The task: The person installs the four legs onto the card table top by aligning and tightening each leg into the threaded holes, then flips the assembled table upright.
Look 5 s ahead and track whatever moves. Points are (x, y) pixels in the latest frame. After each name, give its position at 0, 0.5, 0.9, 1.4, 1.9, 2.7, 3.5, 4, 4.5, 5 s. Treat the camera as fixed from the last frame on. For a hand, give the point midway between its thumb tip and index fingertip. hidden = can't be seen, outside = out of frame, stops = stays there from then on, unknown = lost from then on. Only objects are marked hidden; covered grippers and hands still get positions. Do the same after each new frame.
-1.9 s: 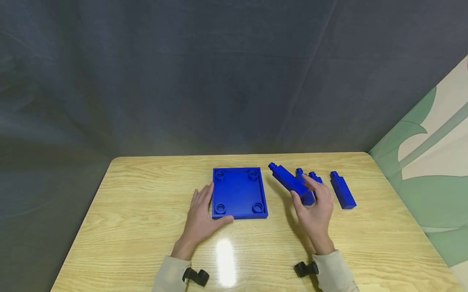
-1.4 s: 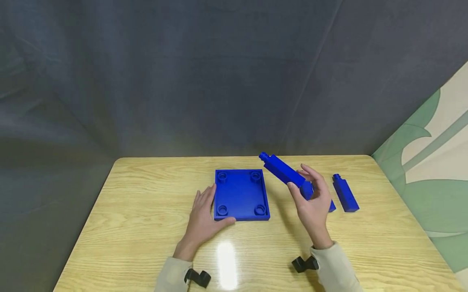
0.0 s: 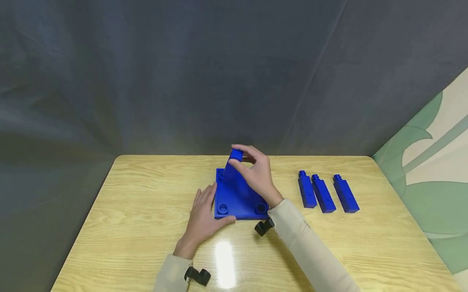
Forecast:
right hand: (236, 154) (227, 150) (226, 153) (228, 151) (229, 154) (230, 151) (229, 155) (231, 150) (227, 154) (229, 158)

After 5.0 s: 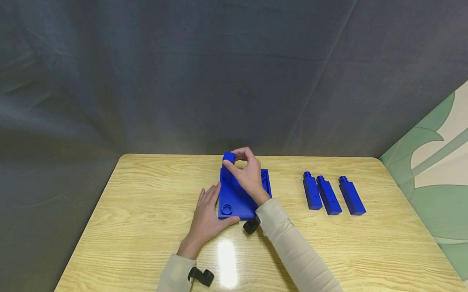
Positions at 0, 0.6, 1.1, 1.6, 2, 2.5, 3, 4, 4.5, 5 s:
right hand: (233, 158) (233, 151) (231, 156) (232, 158) (234, 153) (233, 156) (233, 156) (265, 158) (307, 170) (325, 179)

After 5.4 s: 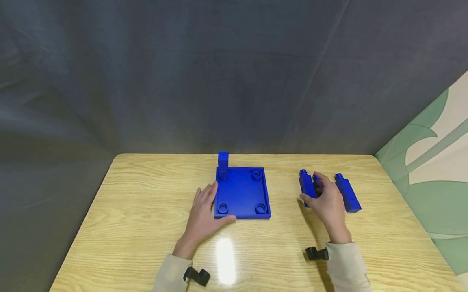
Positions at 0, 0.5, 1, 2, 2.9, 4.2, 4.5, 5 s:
blue table leg: (308, 187) (303, 187) (294, 185) (294, 183) (294, 177) (267, 155) (263, 160) (260, 163)
right hand: (315, 184) (311, 186) (302, 184) (305, 183) (306, 178) (277, 146) (273, 148) (268, 152)

